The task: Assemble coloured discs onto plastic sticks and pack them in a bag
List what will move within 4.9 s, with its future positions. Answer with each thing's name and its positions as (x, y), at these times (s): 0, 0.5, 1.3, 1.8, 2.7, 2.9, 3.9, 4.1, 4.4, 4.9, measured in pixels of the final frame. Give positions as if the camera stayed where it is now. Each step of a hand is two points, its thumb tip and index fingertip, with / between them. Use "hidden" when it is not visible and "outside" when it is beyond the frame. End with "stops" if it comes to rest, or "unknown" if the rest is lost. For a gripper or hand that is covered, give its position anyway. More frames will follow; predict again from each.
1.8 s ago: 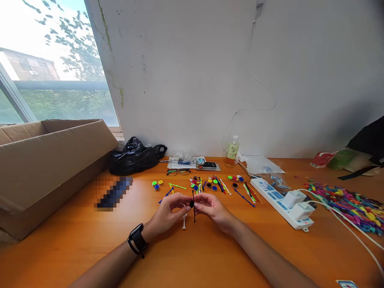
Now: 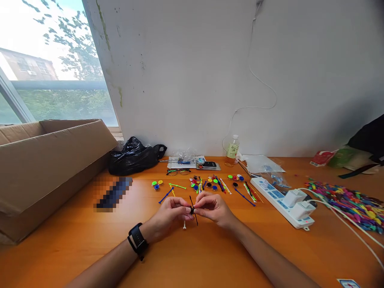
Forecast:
left hand: (193, 210)/(189, 211) (195, 212)/(191, 211) (194, 210)/(192, 204) (182, 192)/(182, 195) (176, 210)/(170, 212) (179, 212)/(172, 213) (169, 216)/(175, 215) stops
right hand: (194, 213)/(194, 211) (195, 212)/(195, 212) (193, 206)/(193, 203) (194, 208)/(198, 206) (189, 215)/(195, 212) (190, 206)/(195, 209) (198, 220)/(193, 214) (196, 215)/(193, 210) (195, 217)/(189, 212) (193, 220)/(189, 214)

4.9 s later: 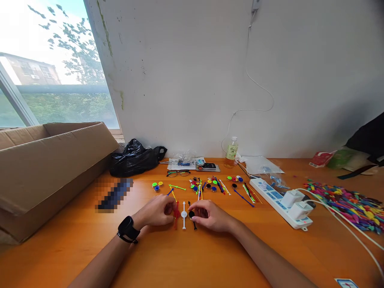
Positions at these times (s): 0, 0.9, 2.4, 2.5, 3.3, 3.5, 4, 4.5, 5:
blue plastic disc: (157, 189) (157, 189) (165, 183) (176, 190) (198, 199) (198, 213) stops
left hand: (170, 216)/(174, 216) (170, 217)/(174, 216) (169, 185)/(166, 184) (176, 192)/(175, 189) (182, 198)/(182, 200) (178, 193)/(177, 197) stops
right hand: (193, 221)/(188, 215) (200, 217)/(200, 214) (198, 205)/(199, 207) (196, 203)/(196, 205) (199, 199)/(200, 197) (202, 209)/(203, 207) (200, 216)/(197, 214) (198, 212)/(201, 211) (202, 220)/(200, 212)

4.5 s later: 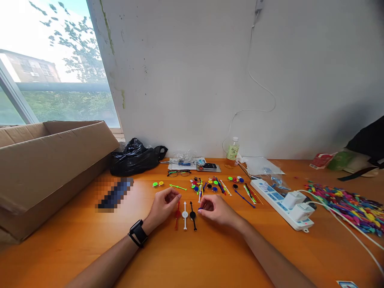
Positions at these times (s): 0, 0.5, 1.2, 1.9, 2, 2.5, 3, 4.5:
blue plastic stick: (169, 196) (169, 196) (169, 196) (169, 196) (169, 196) (169, 196) (171, 194) (172, 188)
left hand: (180, 195)/(180, 200) (179, 193)/(178, 198) (180, 194)/(179, 198) (181, 197)/(181, 201) (177, 194)/(178, 197) (165, 186)/(162, 187) (170, 192)/(166, 196) (171, 188)/(170, 193)
right hand: (199, 212)/(202, 211) (203, 220)/(201, 212) (202, 219)/(199, 217) (204, 219)/(202, 216) (203, 218)/(201, 215) (198, 205)/(199, 205) stops

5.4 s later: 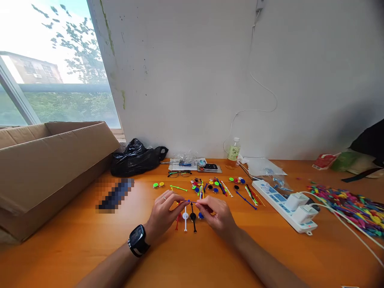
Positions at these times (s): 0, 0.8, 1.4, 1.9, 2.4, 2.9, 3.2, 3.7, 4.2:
blue plastic stick: (190, 202) (190, 195) (191, 191) (192, 195) (192, 196) (194, 200) (194, 205) (196, 206) (202, 209)
left hand: (186, 202)/(183, 204) (182, 195)/(180, 198) (183, 196)/(181, 199) (184, 199)/(181, 204) (185, 198)/(187, 196) (189, 205)/(193, 205) (191, 210)/(197, 209) (194, 217)/(197, 205) (187, 204)/(191, 206)
right hand: (199, 206)/(197, 208) (202, 199)/(204, 205) (206, 194)/(209, 179) (204, 193)/(202, 191) (202, 196)/(200, 195) (203, 194)/(202, 192) (200, 198)/(200, 196) (200, 200)/(199, 195) (201, 207)/(199, 194)

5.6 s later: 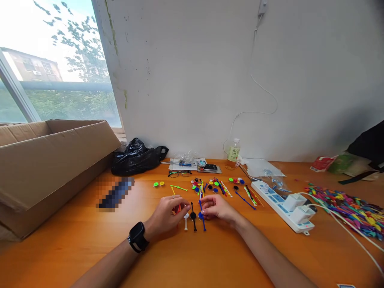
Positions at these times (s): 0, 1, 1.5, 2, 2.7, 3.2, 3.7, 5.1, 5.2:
blue plastic disc: (202, 215) (202, 215) (202, 215) (201, 217) (200, 212) (203, 204) (195, 206) (190, 207) (191, 208)
blue plastic stick: (202, 216) (202, 216) (202, 216) (201, 217) (197, 212) (203, 204) (192, 205) stops
left hand: (189, 207)/(190, 210) (188, 209)/(188, 215) (188, 208)/(188, 215) (189, 208)/(188, 215) (189, 208)/(189, 213) (190, 209)/(192, 206) (192, 211)/(191, 197) (191, 209)/(190, 209) (192, 210)/(191, 210)
right hand: (201, 214)/(200, 203) (202, 214)/(198, 201) (201, 215)/(199, 203) (202, 216)/(199, 204) (200, 216)/(197, 200) (200, 201)/(202, 197) (196, 206)/(195, 201) stops

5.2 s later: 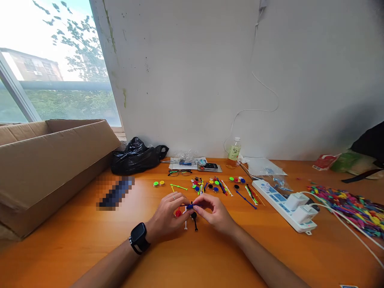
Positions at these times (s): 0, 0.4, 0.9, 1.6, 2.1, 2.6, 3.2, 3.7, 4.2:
blue plastic disc: (190, 207) (189, 205) (191, 203) (192, 203) (176, 191) (170, 207) (171, 216) stops
blue plastic stick: (190, 206) (189, 204) (191, 200) (192, 200) (176, 189) (169, 207) (169, 218) (170, 219) (171, 214)
left hand: (191, 209)/(191, 209) (189, 209)/(190, 207) (192, 208)/(190, 193) (192, 206)/(188, 185) (183, 191)/(178, 191) (175, 212)/(170, 210) (180, 214)/(171, 222) (181, 214)/(170, 214) (184, 211)/(172, 216)
right hand: (194, 206)/(194, 206) (196, 211)/(193, 205) (197, 204)/(196, 205) (195, 204)/(195, 209) (200, 197)/(199, 195) (194, 206)/(197, 213) (195, 210)/(196, 214) (198, 211)/(195, 211) (198, 219)/(197, 215)

